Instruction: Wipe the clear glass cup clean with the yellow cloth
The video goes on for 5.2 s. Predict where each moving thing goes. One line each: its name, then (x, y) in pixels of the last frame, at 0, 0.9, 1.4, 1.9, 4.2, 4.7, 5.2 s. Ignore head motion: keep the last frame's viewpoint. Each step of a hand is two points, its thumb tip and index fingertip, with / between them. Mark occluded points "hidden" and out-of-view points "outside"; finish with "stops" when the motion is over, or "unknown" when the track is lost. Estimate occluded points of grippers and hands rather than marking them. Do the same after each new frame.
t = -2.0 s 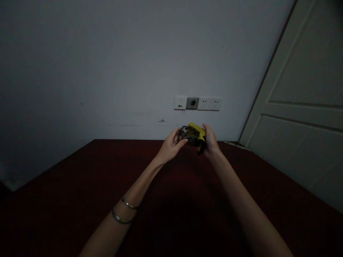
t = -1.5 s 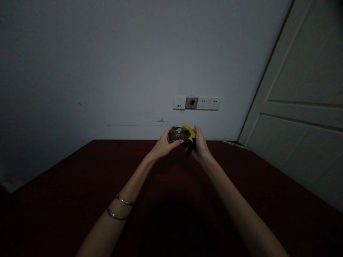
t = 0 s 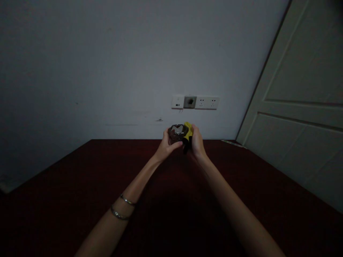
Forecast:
clear glass cup: (178, 133) (175, 134) (176, 136) (169, 142) (169, 147) stops
yellow cloth with black backing: hidden (185, 135) (189, 141) (189, 135) (165, 135) (165, 145) (176, 145)
left hand: (182, 140)/(175, 129) (179, 140)/(169, 129) (179, 141)/(172, 129) (161, 134)/(174, 137) (164, 139)/(173, 142) (166, 139)/(172, 139) (168, 138)/(177, 140)

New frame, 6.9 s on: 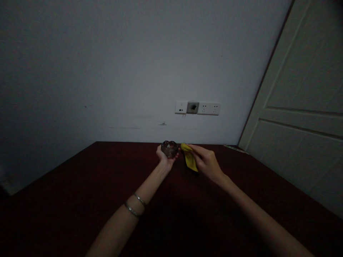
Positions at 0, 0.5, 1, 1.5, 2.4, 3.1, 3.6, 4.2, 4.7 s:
clear glass cup: (170, 149) (167, 146) (172, 147) (175, 149) (178, 150) (201, 156) (228, 165) (225, 173) (225, 175)
yellow cloth with black backing: (189, 158) (172, 178) (182, 182) stops
left hand: (163, 145)/(172, 143) (161, 143)/(173, 142) (166, 142)/(178, 142) (171, 144)/(180, 142) (174, 163)/(178, 145) (207, 173)/(206, 152) (239, 178)/(233, 160) (234, 185)/(226, 167) (232, 187)/(224, 170)
right hand: (193, 152)/(185, 146) (180, 184)/(169, 177) (183, 156)/(184, 142) (175, 157)/(178, 141) (181, 160)/(179, 143) (211, 170)/(203, 148) (243, 177)/(230, 157) (238, 183)/(225, 163) unknown

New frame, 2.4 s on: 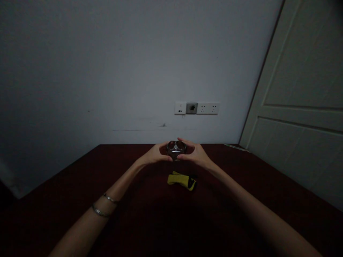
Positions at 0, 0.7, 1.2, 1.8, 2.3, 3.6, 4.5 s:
clear glass cup: (176, 149) (199, 155) (226, 163) (224, 170) (224, 173) (222, 174) (222, 176)
left hand: (171, 161)/(175, 144) (203, 169)/(202, 150) (235, 173)/(229, 157) (231, 181)/(223, 164) (229, 183)/(222, 167) (228, 185)/(220, 168) (199, 164)/(194, 153)
right hand: (178, 157)/(176, 142) (207, 166)/(199, 146) (238, 172)/(227, 154) (234, 179)/(223, 161) unknown

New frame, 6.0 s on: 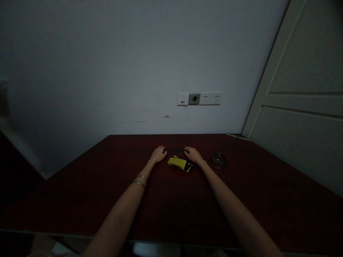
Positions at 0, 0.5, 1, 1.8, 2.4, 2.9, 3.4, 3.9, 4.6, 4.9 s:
clear glass cup: (219, 161) (219, 161) (219, 161) (221, 157) (216, 149) (170, 142) (138, 151) (137, 156) stops
left hand: (167, 152)/(165, 148) (167, 143)/(166, 141) (207, 147)/(202, 140) (225, 160)/(222, 154) (220, 153)/(218, 146) (166, 146)/(168, 139) (131, 157)/(136, 148) (131, 161)/(135, 153) stops

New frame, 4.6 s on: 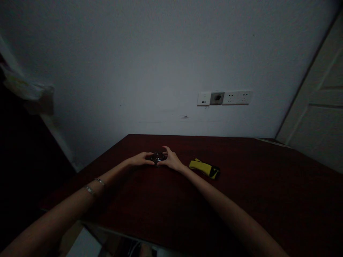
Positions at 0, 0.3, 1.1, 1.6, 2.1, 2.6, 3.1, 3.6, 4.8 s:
yellow cloth with black backing: (205, 168) (205, 168) (205, 168) (200, 166) (201, 168) (202, 167) (163, 176) (161, 165) (158, 165)
left hand: (154, 164)/(157, 155) (154, 165)/(156, 155) (155, 166)/(157, 156) (168, 148)/(168, 142) (202, 171)/(198, 164) (205, 166)/(207, 163) (157, 183)/(159, 182) (146, 166)/(146, 167) unknown
right hand: (157, 165)/(162, 146) (157, 166)/(162, 147) (158, 168)/(163, 147) (204, 172)/(197, 163) (215, 168)/(206, 158) (224, 150)/(217, 144) (189, 169)/(183, 161) (179, 160)/(175, 159) (166, 149)/(165, 150)

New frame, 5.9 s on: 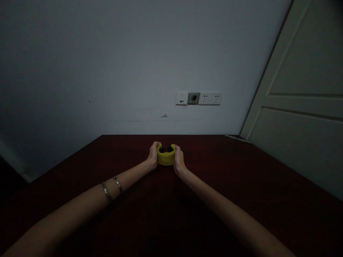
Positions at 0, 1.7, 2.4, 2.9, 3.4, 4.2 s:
clear glass cup: (166, 151) (183, 162) stops
yellow cloth with black backing: (166, 158) (183, 170) (183, 170) (180, 170) (189, 140) (194, 128)
left hand: (159, 142)/(162, 144) (177, 152)/(179, 156) (174, 151)/(176, 156) (165, 146)/(168, 148) (177, 121)/(179, 119) (195, 127)/(193, 123)
right hand: (175, 146)/(170, 145) (191, 157)/(186, 154) (192, 157)/(188, 154) (191, 171)/(188, 165) (195, 135)/(195, 135) (196, 120)/(198, 118)

